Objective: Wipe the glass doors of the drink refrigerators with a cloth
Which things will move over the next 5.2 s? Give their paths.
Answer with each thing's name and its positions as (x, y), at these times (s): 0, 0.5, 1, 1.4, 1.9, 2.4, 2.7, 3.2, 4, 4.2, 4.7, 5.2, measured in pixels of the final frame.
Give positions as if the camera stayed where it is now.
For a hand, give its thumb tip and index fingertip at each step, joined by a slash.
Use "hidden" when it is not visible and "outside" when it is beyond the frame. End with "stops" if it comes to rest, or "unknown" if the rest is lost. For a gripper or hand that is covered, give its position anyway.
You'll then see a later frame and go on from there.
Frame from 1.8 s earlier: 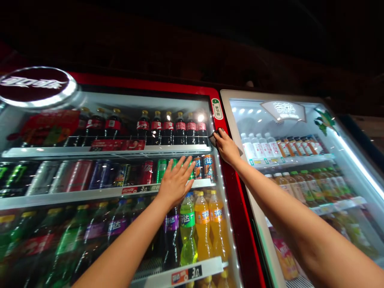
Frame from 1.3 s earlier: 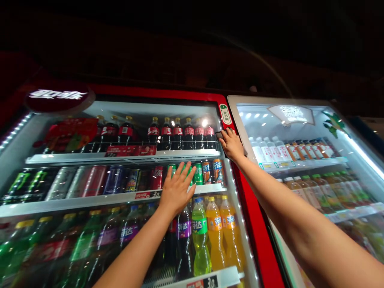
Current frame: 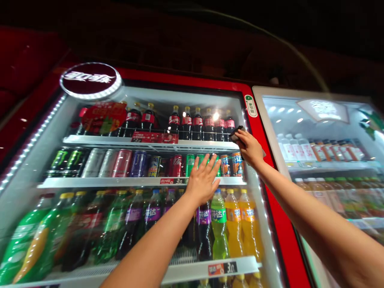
dark gray cloth: (238, 137) (236, 141) (237, 143) (222, 151) (204, 151) (194, 152) (189, 139) (187, 138) (187, 148) (183, 137) (184, 141) (179, 136)
left hand: (220, 180)/(222, 161) (180, 176)/(186, 159) (154, 180)/(163, 163) (153, 181)/(162, 164) (153, 183)/(160, 167) (153, 185)/(161, 168) (153, 185)/(160, 169) (153, 185)/(160, 169) (146, 189)/(156, 174) (128, 193)/(138, 175) (121, 195)/(127, 174) (120, 195)/(125, 174)
right hand: (235, 142)/(231, 134) (234, 144)/(229, 139) (232, 147)/(231, 136) (221, 158)/(218, 148) (206, 157)/(201, 147) (195, 157)/(191, 150) (186, 144)/(188, 134) (183, 144)/(186, 132) (185, 153)/(182, 144) (181, 143)/(179, 133) (182, 147)/(182, 136) (177, 140)/(177, 131)

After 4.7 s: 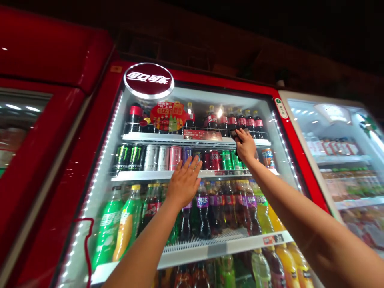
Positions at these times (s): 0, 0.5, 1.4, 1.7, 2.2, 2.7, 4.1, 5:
dark gray cloth: (238, 134) (233, 130) (228, 142) (215, 137) (206, 137) (190, 138) (178, 138) (176, 143)
left hand: (200, 178)/(203, 161) (199, 178)/(203, 161) (196, 179)/(201, 162) (180, 177)/(187, 161) (171, 179)/(176, 162) (172, 181)/(176, 163) (186, 150)/(186, 134) (189, 151)/(187, 136)
right hand: (237, 139)/(234, 130) (233, 134)/(229, 126) (228, 147)/(224, 139) (217, 144)/(213, 134) (207, 145)/(204, 135) (193, 145)/(189, 135) (190, 128)/(187, 121) (204, 154)/(194, 146)

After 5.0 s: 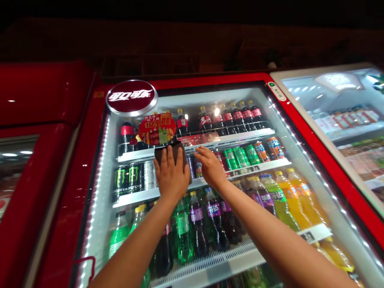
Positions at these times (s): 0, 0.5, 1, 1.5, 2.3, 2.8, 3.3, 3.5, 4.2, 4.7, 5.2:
dark gray cloth: (170, 156) (166, 157) (148, 159) (140, 168) (121, 160) (109, 167) (101, 174) (110, 179) (91, 179) (92, 176) (90, 190)
left hand: (186, 161)/(180, 145) (181, 164)/(176, 148) (168, 164)/(162, 149) (159, 173)/(154, 157) (142, 168)/(137, 152) (132, 174)/(129, 159) (120, 179)/(120, 161) (126, 184)/(128, 166) (110, 190)/(106, 170) (109, 184)/(105, 166) (114, 196)/(108, 177)
right hand: (203, 160)/(190, 154) (203, 161)/(191, 154) (202, 162)/(191, 153) (194, 169)/(183, 161) (194, 174)/(181, 169) (170, 182)/(157, 178) (174, 177)/(161, 174) (174, 176)/(161, 173) (173, 182)/(161, 178) (168, 184)/(160, 180) (170, 184)/(161, 180)

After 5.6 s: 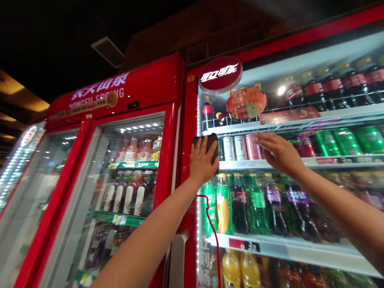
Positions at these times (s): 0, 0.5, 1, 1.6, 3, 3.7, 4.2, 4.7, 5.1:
dark gray cloth: (206, 149) (205, 144) (218, 137) (241, 129) (280, 145) (269, 122) (302, 125) (347, 137) (366, 116)
left hand: (217, 158)/(216, 142) (220, 152)/(217, 137) (234, 146)/(231, 131) (260, 135)/(251, 119) (293, 157)/(297, 136) (291, 129)/(281, 112) (319, 138)/(316, 118) (357, 156)/(371, 135) outside
right hand: (263, 149)/(250, 143) (263, 147)/(251, 142) (308, 161)/(289, 156) (313, 158)/(296, 152) (369, 162)/(344, 153) outside outside outside outside

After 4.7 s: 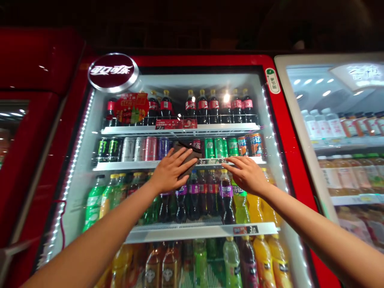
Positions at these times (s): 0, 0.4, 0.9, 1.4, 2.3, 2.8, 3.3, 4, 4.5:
dark gray cloth: (185, 157) (199, 142) (197, 134) (200, 135) (248, 157) (260, 149) (264, 133) (288, 149) (295, 153)
left hand: (188, 171)/(197, 156) (208, 155)/(210, 139) (211, 144)/(208, 128) (213, 142)/(205, 128) (253, 171)/(258, 154) (267, 165)/(269, 148) (275, 147)/(275, 131) (298, 161)/(301, 145) (305, 167)/(307, 151)
right hand: (235, 171)/(222, 165) (245, 170)/(232, 165) (257, 176)/(242, 168) (266, 174)/(253, 166) (284, 173)/(270, 165) (293, 171)/(278, 161) (301, 164)/(287, 155) (322, 157)/(306, 148) (331, 162)/(312, 152)

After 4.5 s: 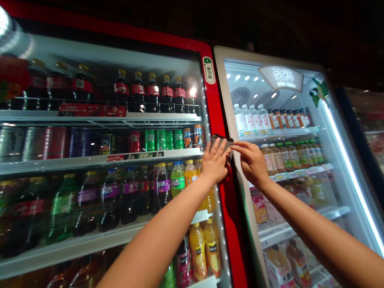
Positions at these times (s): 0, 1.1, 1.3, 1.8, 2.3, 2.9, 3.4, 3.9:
dark gray cloth: (221, 149) (160, 144) (174, 166) (159, 170) (145, 168) (119, 165) (90, 167) (61, 179)
left hand: (227, 161)/(230, 146) (178, 158)/(176, 139) (183, 177)/(184, 159) (167, 183)/(170, 163) (154, 182)/(156, 162) (125, 183)/(129, 161) (99, 185)/(103, 163) (70, 197)/(74, 172)
right hand: (241, 155)/(227, 147) (205, 172)/(191, 158) (201, 180)/(189, 166) (196, 184)/(185, 173) (180, 183)/(164, 174) (149, 187)/(136, 182) (132, 185)/(121, 183) (103, 199)/(89, 199)

